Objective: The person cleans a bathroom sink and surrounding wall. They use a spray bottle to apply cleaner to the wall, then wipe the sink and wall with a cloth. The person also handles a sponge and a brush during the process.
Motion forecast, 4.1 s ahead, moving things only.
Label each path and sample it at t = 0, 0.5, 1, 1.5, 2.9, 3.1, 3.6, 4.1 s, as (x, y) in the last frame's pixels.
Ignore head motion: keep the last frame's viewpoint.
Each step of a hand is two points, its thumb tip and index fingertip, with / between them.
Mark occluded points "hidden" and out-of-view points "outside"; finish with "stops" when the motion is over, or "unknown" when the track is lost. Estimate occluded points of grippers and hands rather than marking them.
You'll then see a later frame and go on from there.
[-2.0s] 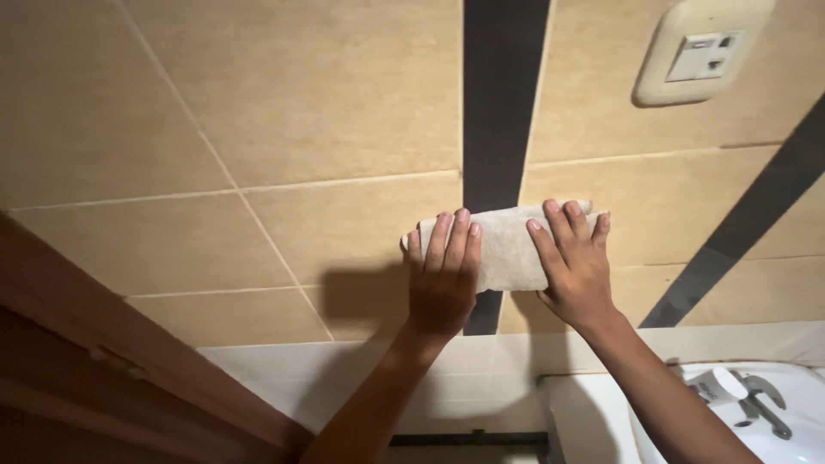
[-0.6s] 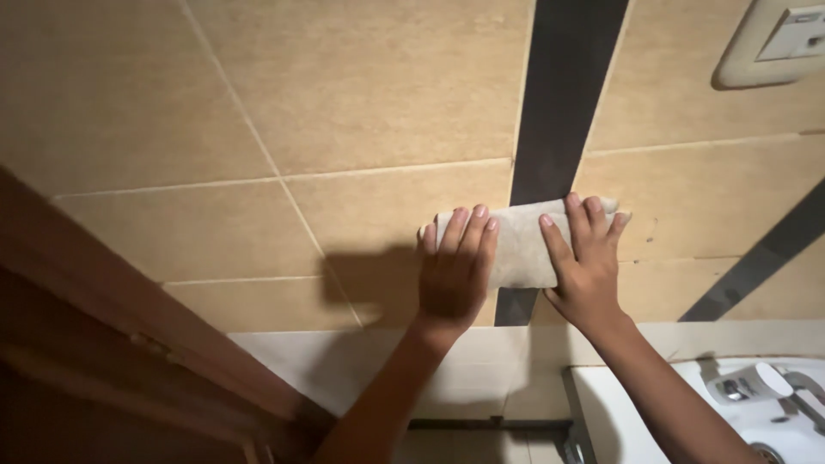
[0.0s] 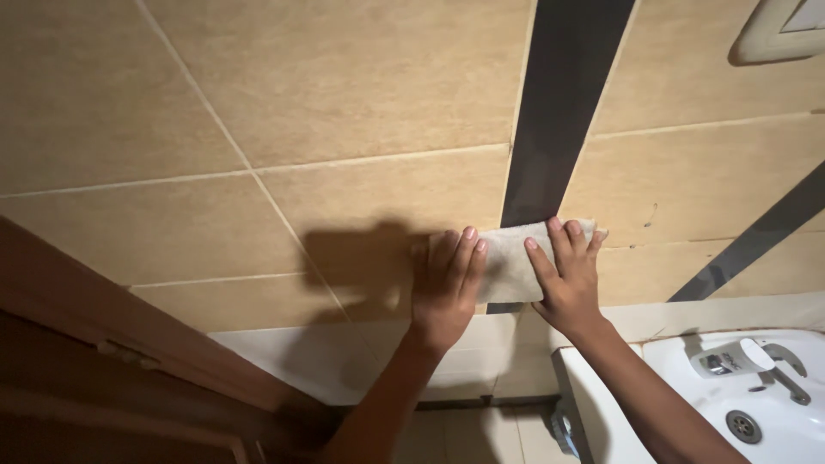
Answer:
folded off-white cloth: (512, 263) (510, 235) (521, 203) (556, 205) (571, 225) (545, 231) (525, 242) (519, 282)
left hand: (474, 269)/(482, 245) (472, 233)/(481, 209) (480, 207)/(487, 173) (506, 212)/(529, 173) (530, 228)/(541, 195) (507, 236)/(516, 204) (481, 239)/(491, 216) (481, 285)/(488, 260)
right hand: (538, 277)/(528, 242) (524, 251)/(530, 213) (542, 214)/(544, 175) (562, 217)/(583, 176) (588, 241)/(602, 186) (567, 251)/(579, 195) (548, 268)/(551, 207) (546, 298)/(543, 260)

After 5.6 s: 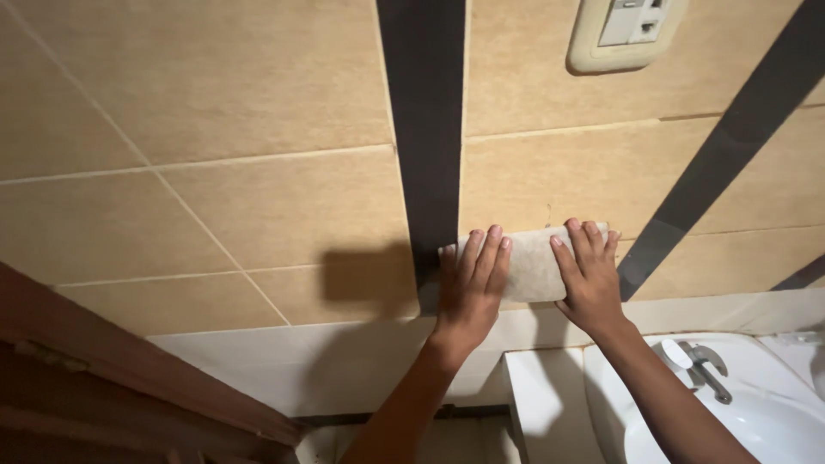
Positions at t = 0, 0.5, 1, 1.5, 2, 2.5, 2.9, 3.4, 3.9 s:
folded off-white cloth: (531, 264) (486, 265) (435, 266) (420, 242) (404, 209) (407, 252) (423, 268) (423, 268) (427, 274)
left hand: (493, 273)/(506, 242) (442, 274)/(453, 242) (389, 277)/(399, 245) (378, 250)/(387, 221) (353, 216)/(355, 191) (394, 288)/(360, 237) (393, 294)/(381, 259) (397, 304)/(390, 259) (408, 306)/(388, 263)
right hand: (557, 277)/(555, 240) (519, 278)/(509, 239) (470, 280)/(455, 240) (448, 254)/(443, 213) (447, 218)/(438, 180) (418, 293)/(443, 229) (440, 292)/(450, 252) (443, 291)/(450, 248) (457, 302)/(455, 259)

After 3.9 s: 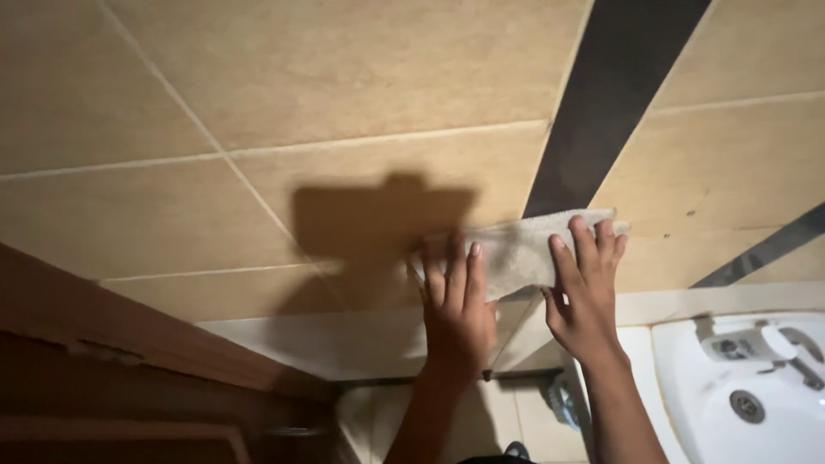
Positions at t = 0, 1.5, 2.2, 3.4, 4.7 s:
folded off-white cloth: (516, 256) (498, 255) (495, 285) (531, 222) (411, 257)
left hand: (493, 295)/(476, 248) (460, 273)/(463, 243) (471, 317)/(469, 276) (487, 252)/(497, 216) (356, 278)/(357, 235)
right hand: (544, 285)/(552, 239) (507, 285)/(530, 235) (515, 306)/(525, 273) (560, 243)/(568, 193) (458, 274)/(431, 231)

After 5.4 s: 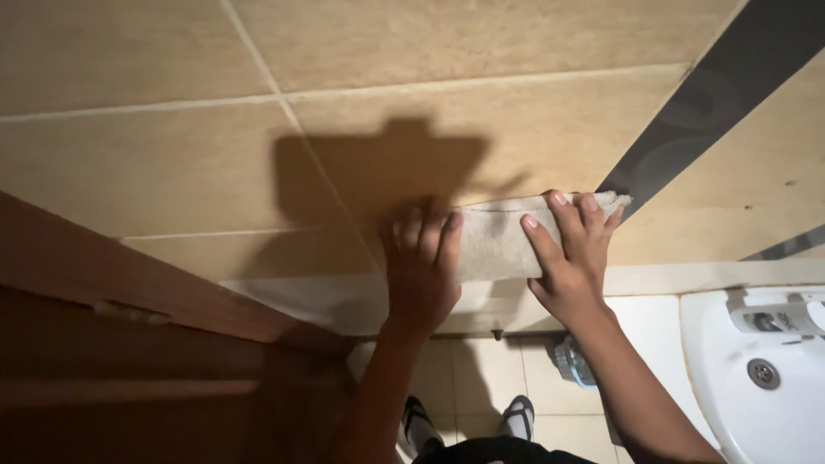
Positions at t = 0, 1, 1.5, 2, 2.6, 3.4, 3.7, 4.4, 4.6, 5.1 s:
folded off-white cloth: (499, 240) (521, 213) (521, 216) (516, 237) (534, 251) (574, 242) (554, 244) (542, 266) (541, 268) (553, 259)
left hand: (447, 244)/(455, 216) (453, 228)/(477, 179) (455, 235)/(476, 186) (451, 251)/(470, 217) (478, 268)/(490, 230) (515, 256)/(538, 217) (494, 254)/(514, 218) (488, 274)/(520, 249) (489, 273)/(520, 253) (503, 257)/(528, 237)
right hand: (532, 268)/(524, 222) (553, 233)/(562, 190) (564, 228)/(564, 193) (549, 256)/(554, 221) (561, 269)/(570, 233) (604, 255)/(619, 219) (585, 267)/(594, 223) (568, 296)/(576, 253) (567, 298)/(574, 256) (576, 280)/(586, 239)

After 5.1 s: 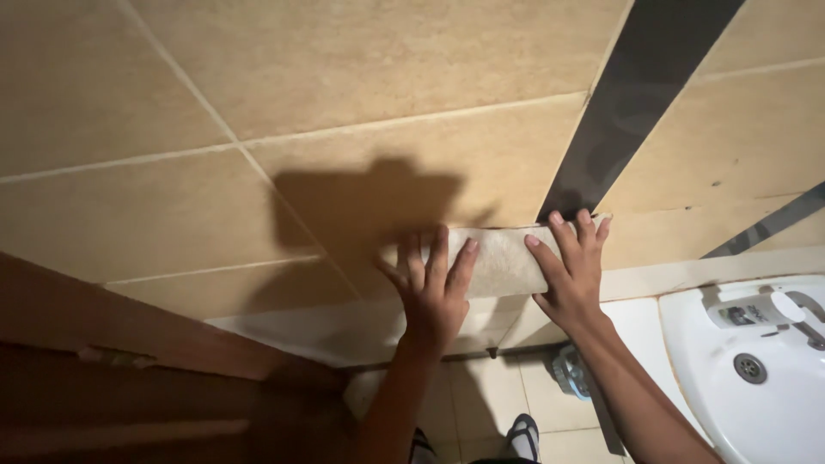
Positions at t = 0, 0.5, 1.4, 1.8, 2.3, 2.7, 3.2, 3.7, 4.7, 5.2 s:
folded off-white cloth: (503, 262) (509, 246) (500, 272) (511, 271) (543, 268) (521, 272) (498, 279) (488, 280) (494, 277) (474, 284)
left hand: (455, 265)/(472, 243) (454, 253)/(474, 221) (448, 286)/(469, 261) (462, 288)/(484, 256) (493, 285)/(517, 252) (471, 281)/(490, 259) (454, 291)/(464, 265) (447, 291)/(459, 269) (449, 286)/(461, 259) (428, 297)/(436, 267)
right hand: (531, 279)/(530, 239) (544, 251)/(542, 222) (530, 295)/(529, 260) (543, 284)/(541, 254) (578, 279)/(574, 247) (552, 282)/(548, 254) (529, 290)/(523, 260) (519, 299)/(513, 265) (530, 295)/(523, 256) (511, 295)/(498, 259)

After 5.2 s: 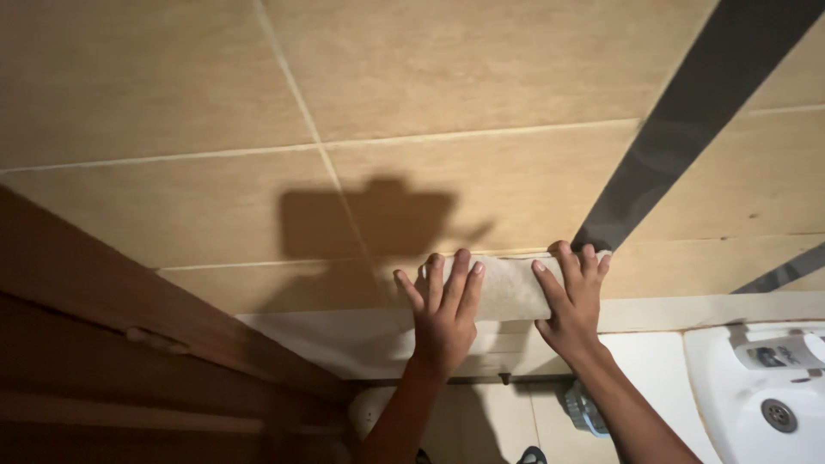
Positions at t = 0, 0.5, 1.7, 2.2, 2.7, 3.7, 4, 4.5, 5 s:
folded off-white cloth: (511, 287) (471, 294) (457, 316) (460, 305) (486, 302) (506, 313) (503, 315) (493, 323) (482, 338)
left hand: (465, 295)/(478, 265) (425, 301)/(435, 273) (414, 326)/(425, 297) (414, 310)/(422, 286) (436, 315)/(452, 281) (459, 321)/(478, 299) (458, 320)/(476, 300) (449, 325)/(463, 303) (433, 351)/(450, 316)
right hand: (542, 305)/(536, 266) (504, 307)/(495, 271) (492, 326)/(481, 296) (496, 330)/(488, 289) (527, 309)/(515, 283) (537, 337)/(532, 299) (531, 344)/(529, 299) (521, 340)/(515, 305) (518, 357)/(508, 316)

